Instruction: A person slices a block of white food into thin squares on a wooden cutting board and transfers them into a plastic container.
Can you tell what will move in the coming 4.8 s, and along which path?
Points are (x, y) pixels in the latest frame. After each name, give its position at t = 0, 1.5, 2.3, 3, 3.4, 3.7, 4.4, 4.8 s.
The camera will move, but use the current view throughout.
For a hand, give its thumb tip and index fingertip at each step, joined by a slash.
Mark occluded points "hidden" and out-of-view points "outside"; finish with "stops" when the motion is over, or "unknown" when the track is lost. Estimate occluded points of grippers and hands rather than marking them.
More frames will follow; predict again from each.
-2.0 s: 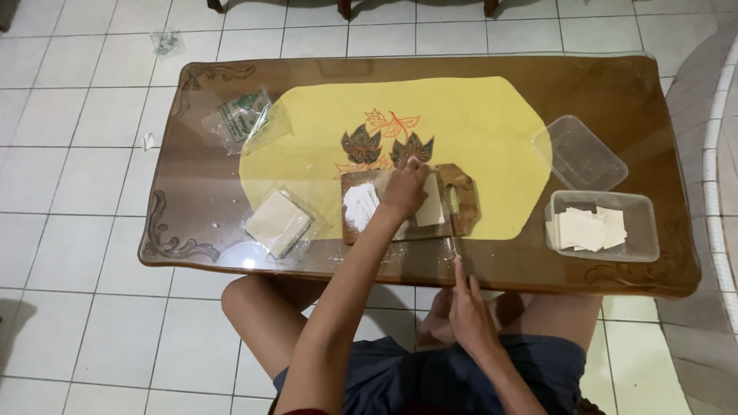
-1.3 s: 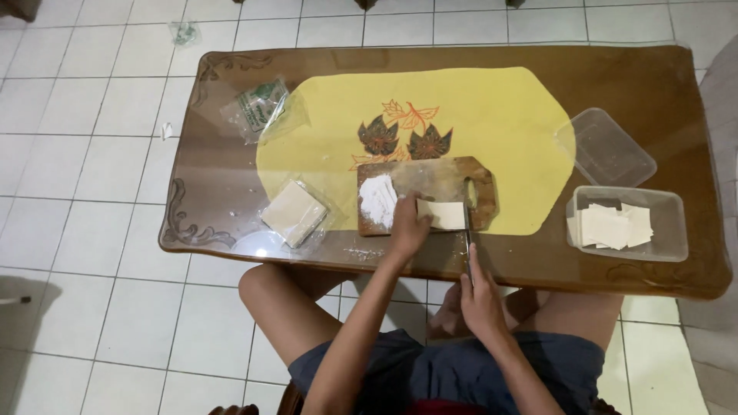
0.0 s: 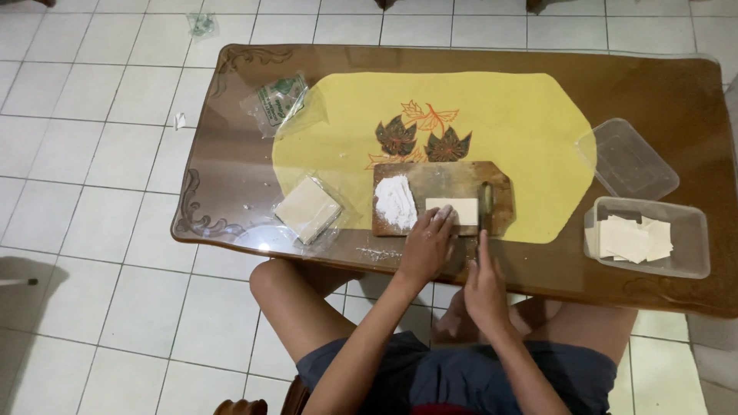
black-handled kitchen knife: (481, 225) (455, 223) (456, 223) (471, 251) (491, 244) (490, 233) (476, 240) (488, 245)
folded cream dough sheet: (452, 211) (455, 210) (455, 211) (462, 212) (462, 214) stops
left hand: (456, 238)/(455, 215) (446, 234)/(455, 215) (449, 234)/(453, 218) (438, 217)/(451, 199) (432, 216)/(443, 201) (432, 220)/(451, 212) (439, 230)/(450, 230) (463, 211)/(467, 198)
right hand: (475, 263)/(484, 230) (450, 276)/(458, 235) (455, 274)/(460, 237) (467, 297)/(477, 262) (487, 288)/(497, 255) (487, 288)/(497, 253) (475, 283)/(480, 250) (483, 286)/(493, 255)

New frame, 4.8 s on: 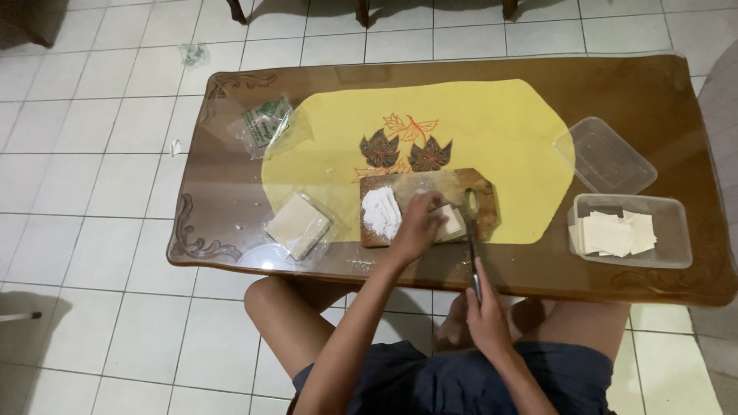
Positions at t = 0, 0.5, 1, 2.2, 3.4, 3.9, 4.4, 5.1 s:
black-handled kitchen knife: (472, 248) (517, 235) (518, 214) stops
left hand: (445, 216)/(447, 204) (453, 244)/(452, 209) (449, 244)/(450, 218) (443, 272)/(447, 261) (317, 259)/(315, 240) (316, 252)/(313, 236) (308, 246)/(314, 238) (317, 245)/(324, 222)
right hand: (470, 289)/(478, 258) (508, 271)/(523, 244) (510, 248)/(523, 223) stops

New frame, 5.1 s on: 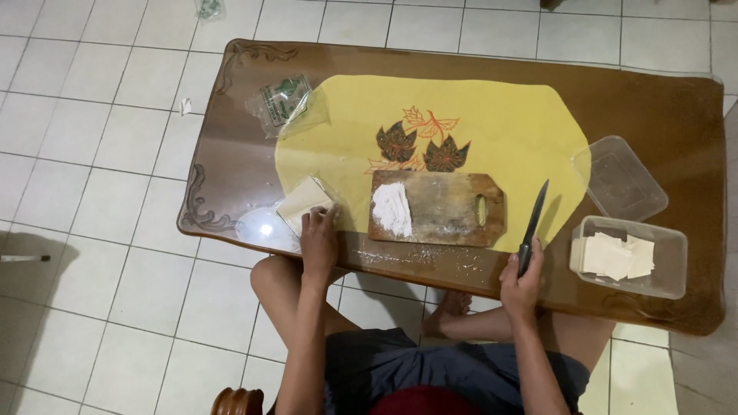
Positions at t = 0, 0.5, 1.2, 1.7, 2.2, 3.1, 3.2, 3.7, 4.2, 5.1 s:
left hand: (328, 229)/(336, 209) (332, 220)/(333, 207) (333, 211)/(331, 206) (334, 211)/(334, 205) (337, 212)/(335, 204) (336, 210)/(330, 206) (335, 209)/(331, 205) (331, 211)/(331, 202) (334, 208)/(333, 203) (326, 207)/(324, 201)

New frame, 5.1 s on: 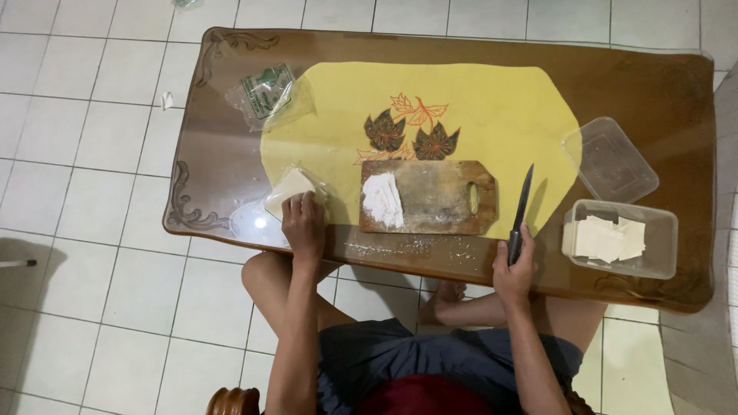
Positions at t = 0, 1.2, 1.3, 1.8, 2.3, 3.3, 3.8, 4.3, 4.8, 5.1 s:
black-handled kitchen knife: (520, 212) (520, 212) (520, 212) (520, 214) (520, 213) (519, 213) (519, 214) (514, 211) (428, 214) (451, 197)
square cream dough sheet: (291, 195) (292, 196) (292, 195) (292, 196) (292, 196) (293, 196) (296, 199) (345, 210) (405, 226) (414, 222)
left hand: (315, 201)/(312, 195) (319, 210)/(317, 212) (316, 211)/(316, 210) (317, 211)/(320, 205) (313, 210)/(319, 203) (318, 221)/(316, 211) (311, 226)/(319, 221) (347, 240)/(332, 212) (394, 233)/(390, 206) (379, 231)/(406, 204)
right hand: (505, 243)/(523, 224) (505, 243)/(523, 225) (506, 243)/(524, 225) (505, 243)/(524, 225) (503, 242)/(523, 226) (503, 243)/(524, 225) (503, 242)/(524, 225) (501, 241)/(519, 223) (423, 254)/(442, 212) (437, 244)/(474, 190)

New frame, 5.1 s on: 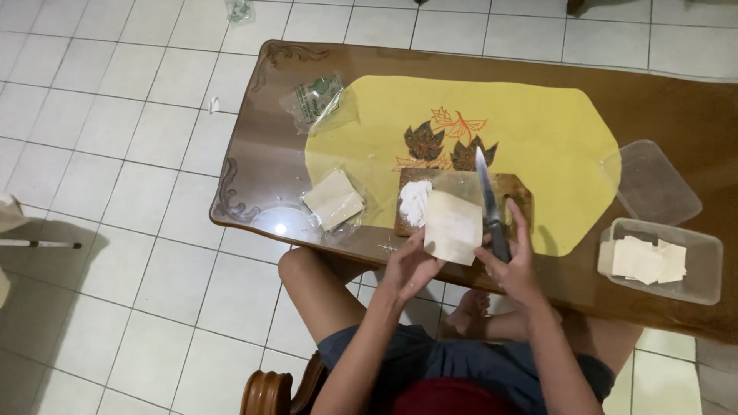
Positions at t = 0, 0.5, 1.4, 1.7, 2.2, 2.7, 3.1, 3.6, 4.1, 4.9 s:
black-handled kitchen knife: (491, 205) (480, 213) (496, 210) (496, 217) (487, 255) (456, 243) (447, 245) (462, 235) (458, 244) (459, 247)
left hand: (421, 232)/(446, 210) (432, 238)/(454, 226) (441, 236)/(452, 217) (449, 243)/(460, 220) (452, 233)/(460, 221) (442, 234)/(450, 223) stops
right hand: (475, 250)/(515, 200) (486, 257)/(503, 196) (488, 250)/(514, 200) (490, 252)/(514, 199) (486, 268)/(493, 241) (463, 260)/(473, 243) (461, 261)/(471, 245) (477, 252)/(487, 237) (473, 264)/(485, 243) (472, 266)/(483, 247)

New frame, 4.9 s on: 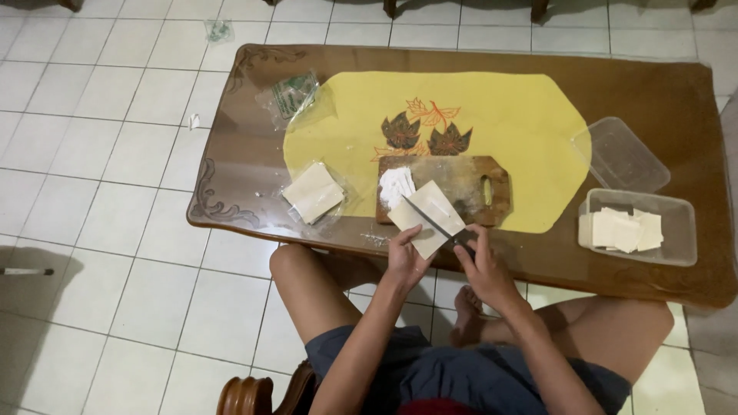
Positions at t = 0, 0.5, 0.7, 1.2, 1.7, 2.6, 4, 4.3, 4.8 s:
black-handled kitchen knife: (439, 228) (437, 230) (445, 223) (441, 226) (437, 229) (440, 219) (436, 248) (442, 235) (442, 240)
left hand: (422, 222)/(428, 212) (421, 223)/(426, 212) (418, 223)/(424, 213) (416, 226)/(422, 214) (420, 223)/(427, 212) (417, 215)/(424, 206) (412, 227)/(420, 211) (413, 230)/(420, 214) (411, 235)/(421, 221)

